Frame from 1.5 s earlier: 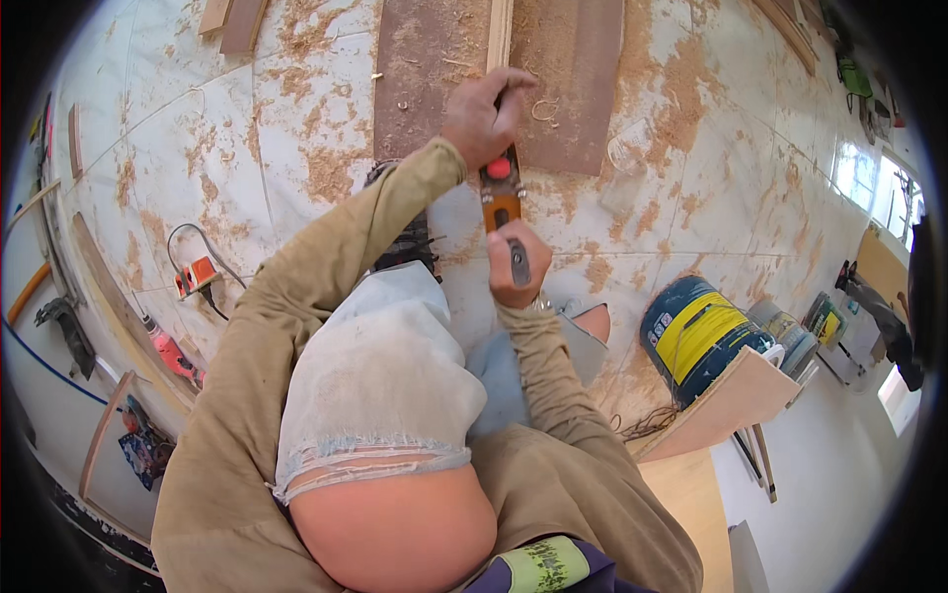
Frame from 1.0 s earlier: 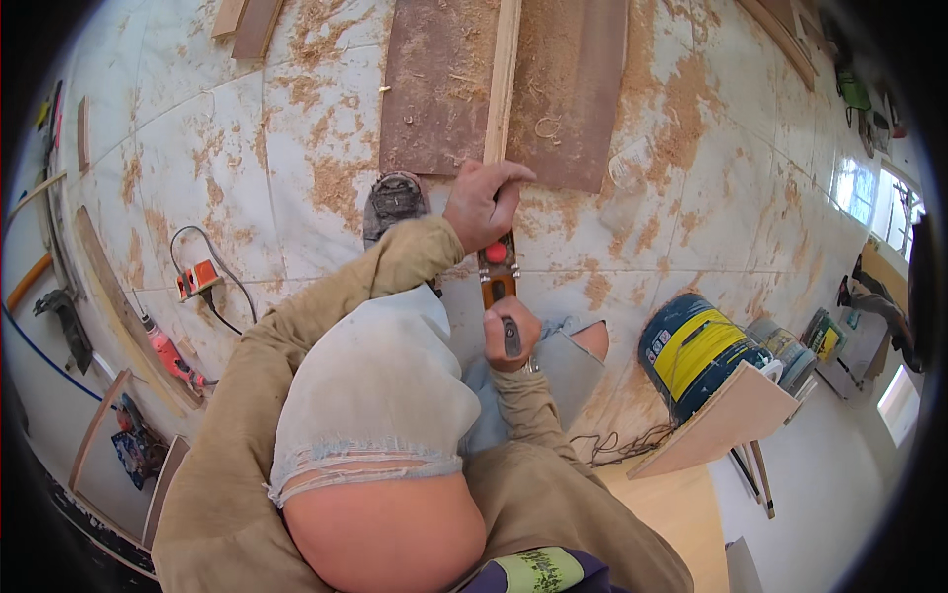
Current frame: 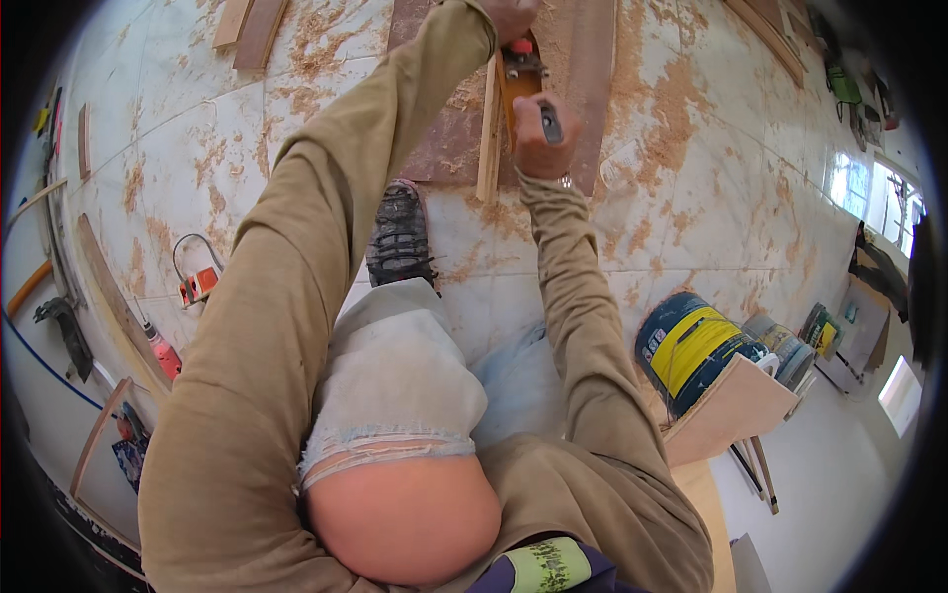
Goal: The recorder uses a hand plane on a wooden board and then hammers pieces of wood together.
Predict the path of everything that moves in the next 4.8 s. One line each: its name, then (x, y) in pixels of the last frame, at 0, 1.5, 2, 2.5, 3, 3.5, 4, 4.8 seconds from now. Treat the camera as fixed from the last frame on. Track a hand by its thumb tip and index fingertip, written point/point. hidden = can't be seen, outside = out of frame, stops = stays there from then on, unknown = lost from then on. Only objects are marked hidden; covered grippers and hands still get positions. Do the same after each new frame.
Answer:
orange hand plane: (521, 67) (563, 74) (535, 32) (538, 211) (554, 142) outside (530, 224) (546, 158)
left hand: (547, 11)/(561, 8) (576, 12)/(583, 10) outside (548, 130)/(555, 126) (568, 73)/(563, 68) outside (539, 148)/(533, 148) (553, 94)/(550, 94)
right hand: (540, 115)/(539, 129) (564, 105)/(562, 116) (554, 85)/(552, 98) (531, 258)/(534, 267) (552, 182)/(554, 194) (553, 7)/(554, 19) (524, 264)/(527, 274) (544, 209)/(546, 219)

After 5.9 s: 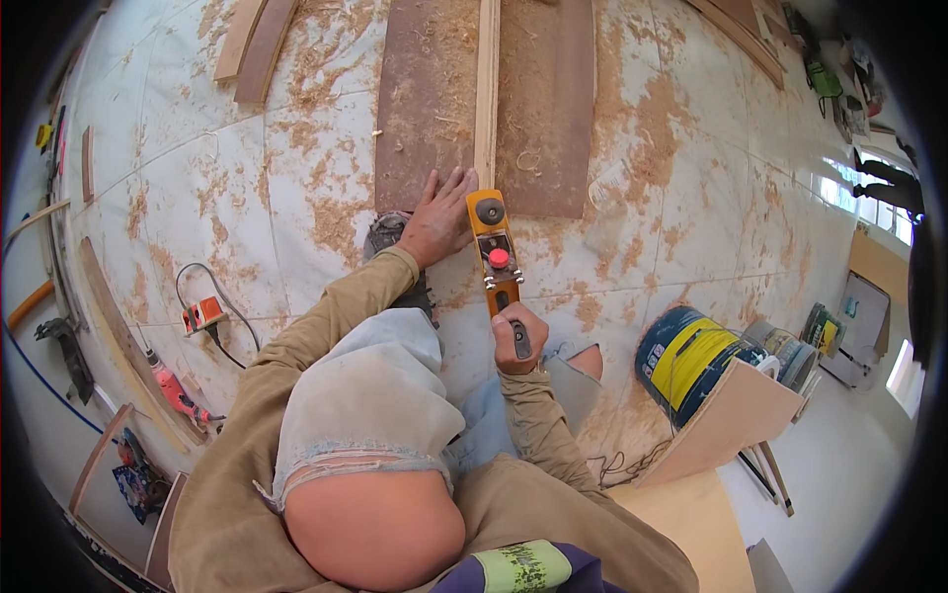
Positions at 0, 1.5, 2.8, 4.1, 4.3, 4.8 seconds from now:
orange hand plane: (496, 259) (568, 378) (536, 366) (735, 426) (728, 427) (733, 455)
long narrow plywood strip: (487, 92) (266, 40) (167, 181) stops
left hand: (473, 229)/(476, 178) (335, 169)/(325, 126) (349, 206)/(330, 179) (369, 200)/(352, 164) (385, 203)/(367, 166) (425, 251)/(428, 201)
right hand: (502, 307)/(502, 315) (590, 401)/(584, 409) (561, 369)/(552, 386) (706, 426)/(707, 431) (691, 438)/(699, 435) (773, 432)/(786, 421)

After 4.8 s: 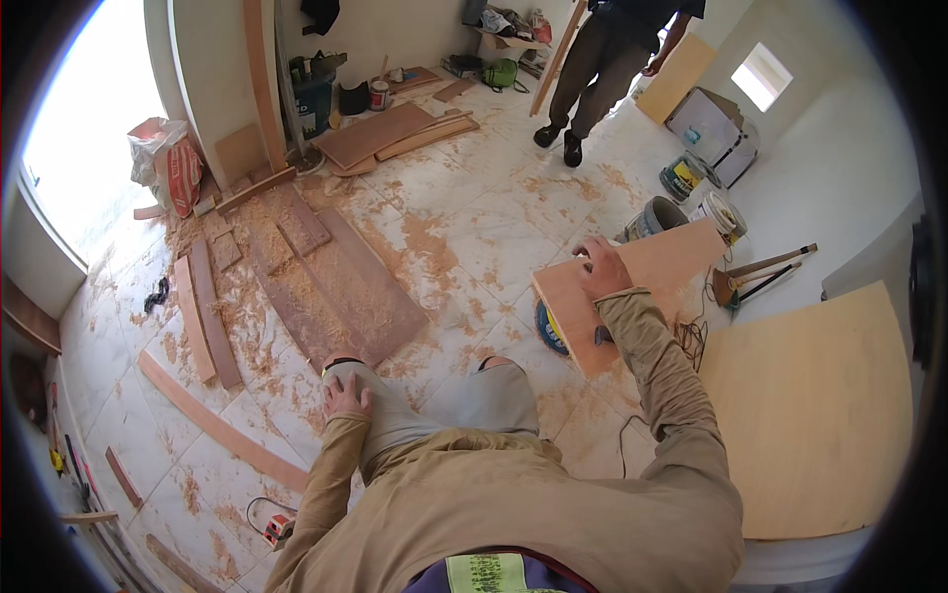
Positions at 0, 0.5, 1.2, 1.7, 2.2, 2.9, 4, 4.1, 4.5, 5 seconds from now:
wide plywood panel: (557, 59) (557, 59) (470, 113) (416, 219) (313, 294) (321, 221) (332, 264) (315, 267) (311, 270) (308, 241)
wide plywood panel: hidden hidden hidden hidden (198, 326) (212, 359) stops
left hand: (367, 394)/(350, 373) (364, 408)/(349, 386) (357, 294)/(356, 283) (307, 341)/(341, 314) (229, 375)/(239, 366) (175, 404)/(191, 411) (360, 376)/(318, 349) (416, 376)/(351, 340) (384, 344)/(339, 314) (330, 279)/(319, 282)
right hand: (582, 264)/(578, 252) (535, 83)/(565, 77) (546, 110)/(554, 96) (442, 133)/(456, 119) (373, 103)/(371, 108) (389, 178)/(387, 166) (301, 198)/(314, 191) (285, 213)/(302, 210) (466, 336)/(467, 329) (609, 327)/(612, 314)

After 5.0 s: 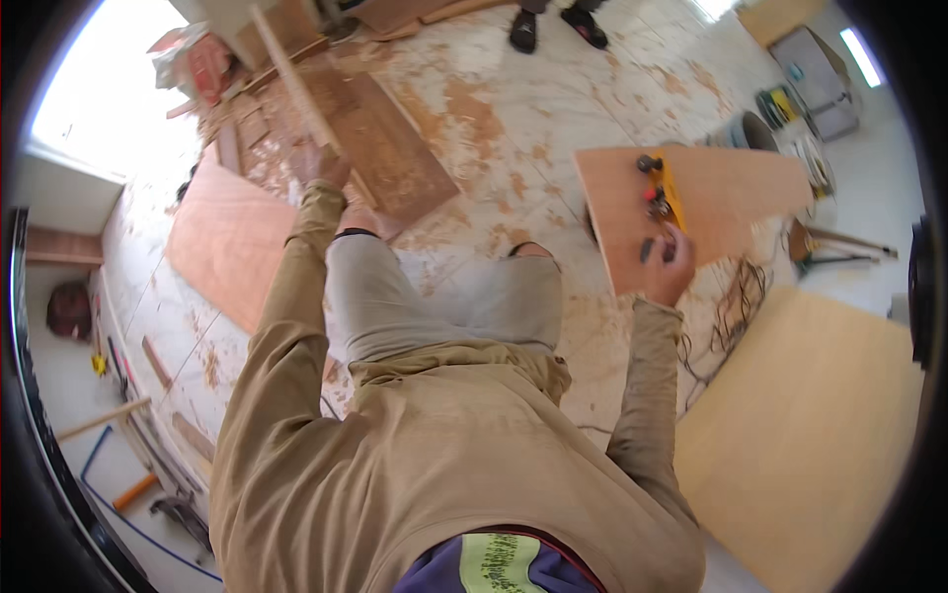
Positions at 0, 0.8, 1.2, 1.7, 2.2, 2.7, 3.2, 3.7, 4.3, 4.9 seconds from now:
orange hand plane: (661, 205) (649, 154) (433, 48) (346, 113) (321, 132) (319, 128) (331, 126) (287, 48) (342, 130) (298, 62)
wide plywood panel: (308, 111) (277, 96) (282, 89) (268, 93) (263, 78) (272, 93) (238, 76) stops
left hand: (340, 148)/(331, 152) (341, 155)/(328, 152) (355, 128)/(310, 104) (351, 140)/(302, 115) (338, 145)/(331, 119) (276, 114)/(291, 106) (306, 86)/(316, 81) (251, 30)/(260, 25) (312, 89)/(323, 78) (279, 36)/(287, 33)
right hand: (659, 239)/(666, 224) (663, 185)/(665, 185) (476, 60)/(478, 53) (370, 117)/(366, 116) (351, 143)/(345, 143) (344, 137)/(339, 139) (349, 145)/(343, 145) (280, 51)/(277, 56) (367, 141)/(362, 139) (314, 66)/(311, 70)

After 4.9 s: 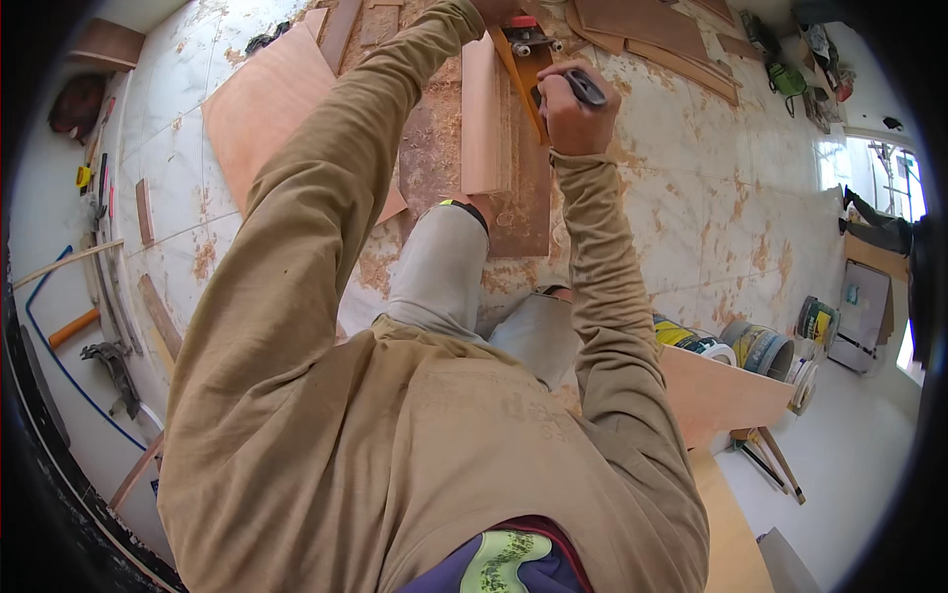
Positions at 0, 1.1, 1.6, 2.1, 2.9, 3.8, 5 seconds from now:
orange hand plane: (527, 52) (532, 110) (520, 79) (509, 43) (530, 273) (533, 29) outside
left hand: outside (530, 38)/(544, 45) (517, 22)/(531, 27) outside/(533, 2) (519, 160)/(535, 172) outside outside
right hand: (557, 107)/(549, 106) (553, 177)/(549, 176) (544, 151)/(540, 152) (548, 110)/(542, 116) (543, 304)/(539, 300) (553, 58)/(547, 61) outside

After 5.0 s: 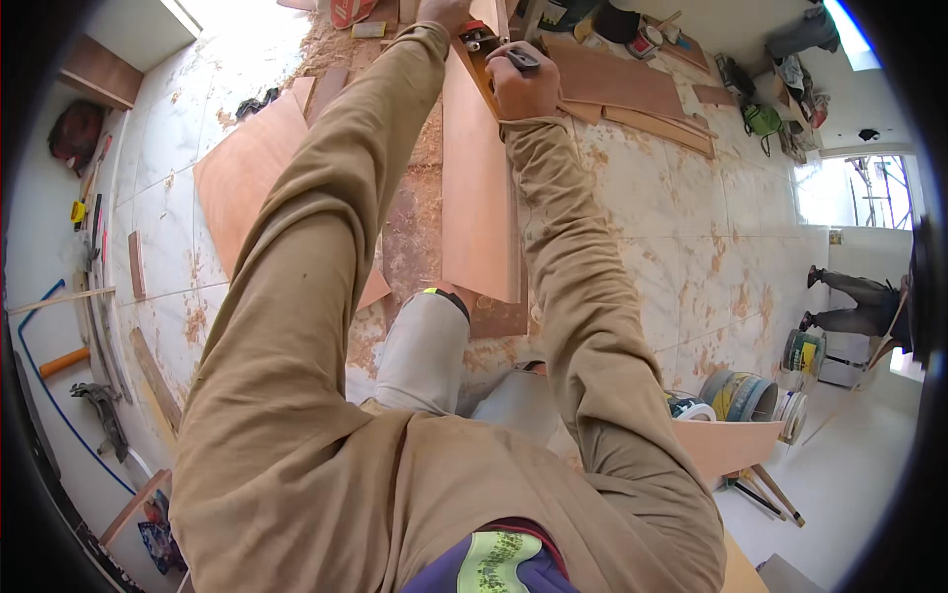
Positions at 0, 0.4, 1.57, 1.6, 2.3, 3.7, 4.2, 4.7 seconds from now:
orange hand plane: (483, 52) (599, 159) (518, 131) (520, 151) (528, 218) (529, 198) (526, 134) (503, 112)
wide plywood panel: (478, 178) (491, 166) (481, 150) (481, 148) (490, 145) (492, 122) (492, 100) (475, 148)
short wooden batten: hidden (432, 56) (432, 56) (432, 56) (432, 56) (320, 73) (319, 92) (319, 92)
left hand: (471, 1)/(477, 4) (533, 304)/(495, 229) (491, 274)/(470, 211) (492, 275)/(471, 213) (445, 239)/(459, 204) (347, 143)/(341, 121) (444, 316)/(448, 287) (364, 287)/(363, 275)
right hand: (517, 68)/(510, 68) (622, 206)/(616, 200) (537, 149)/(527, 155) (541, 174)/(531, 178) (498, 243)/(522, 232) (496, 228)/(515, 216) (502, 157)/(520, 156) (488, 124)/(507, 117)

